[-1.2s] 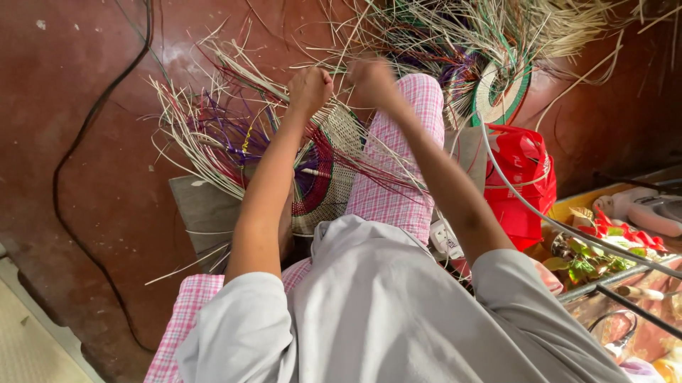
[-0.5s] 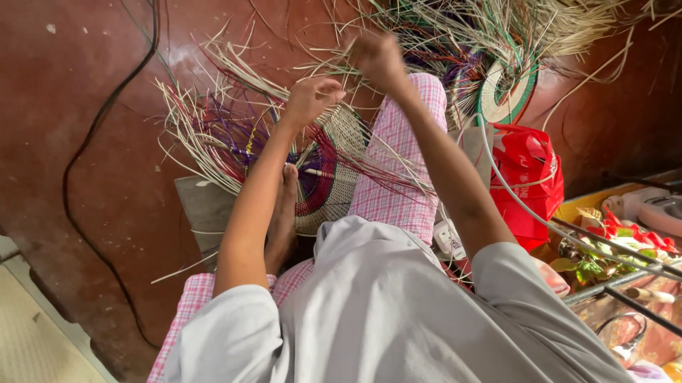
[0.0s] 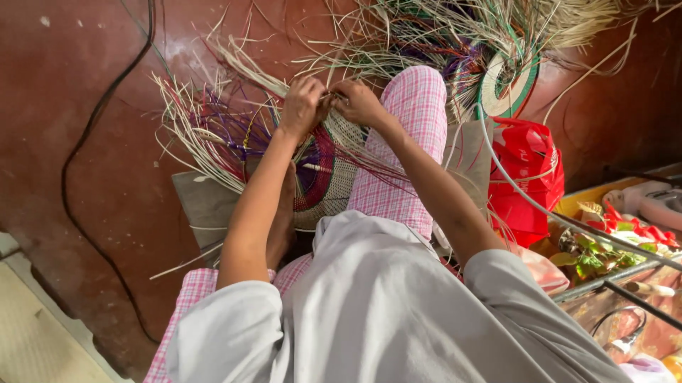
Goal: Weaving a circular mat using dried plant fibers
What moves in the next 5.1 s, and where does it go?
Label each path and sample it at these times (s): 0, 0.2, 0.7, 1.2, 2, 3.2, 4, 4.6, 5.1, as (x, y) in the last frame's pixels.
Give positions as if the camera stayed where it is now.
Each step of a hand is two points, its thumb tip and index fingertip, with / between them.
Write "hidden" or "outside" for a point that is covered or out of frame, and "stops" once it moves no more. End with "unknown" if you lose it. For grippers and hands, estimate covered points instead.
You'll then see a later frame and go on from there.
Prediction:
bunch of pale dried fibers: (256, 72) (254, 69) (254, 73) (253, 68) (276, 81) stops
left hand: (329, 95)/(324, 95) (331, 98)/(325, 96) (330, 79)/(329, 85) (324, 95)/(322, 98) (279, 160)/(281, 165) (278, 140)/(274, 146) (271, 142)/(272, 148) (272, 136)/(270, 143) (304, 133)/(300, 137)
right hand: (331, 106)/(331, 97) (333, 107)/(335, 99) (358, 54)/(352, 63) (340, 98)/(329, 92) (302, 168)/(288, 148) (319, 147)/(323, 141) (329, 151)/(335, 149) stops

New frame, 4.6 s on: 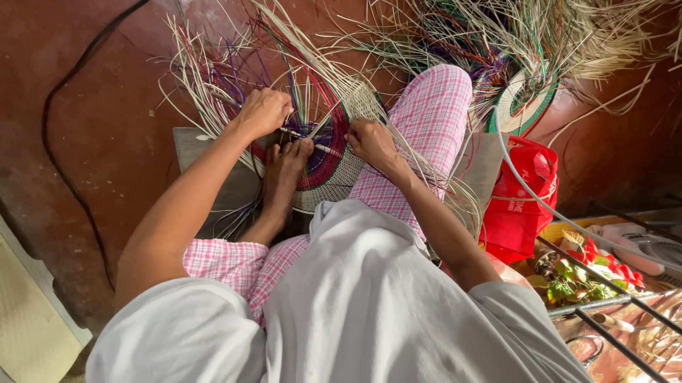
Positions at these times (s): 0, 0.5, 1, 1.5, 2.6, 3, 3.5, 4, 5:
bunch of pale dried fibers: (305, 53) (305, 53) (305, 53) (305, 53) (324, 41) (319, 40) (319, 40) (333, 53) (318, 56)
left hand: (290, 111)/(287, 117) (324, 114)/(319, 117) (328, 114)/(320, 116) (317, 115)/(311, 113) (316, 19)/(319, 25) outside (326, 113)/(328, 112) (327, 115)/(329, 114) (331, 106)/(329, 106)
right hand: (347, 138)/(353, 138) (345, 138)/(354, 136) (345, 139)/(352, 134) (345, 139)/(354, 136) (361, 86)/(363, 97) (367, 68)/(365, 76) (333, 127)/(331, 122) (328, 122)/(335, 101) (329, 113)/(335, 105)

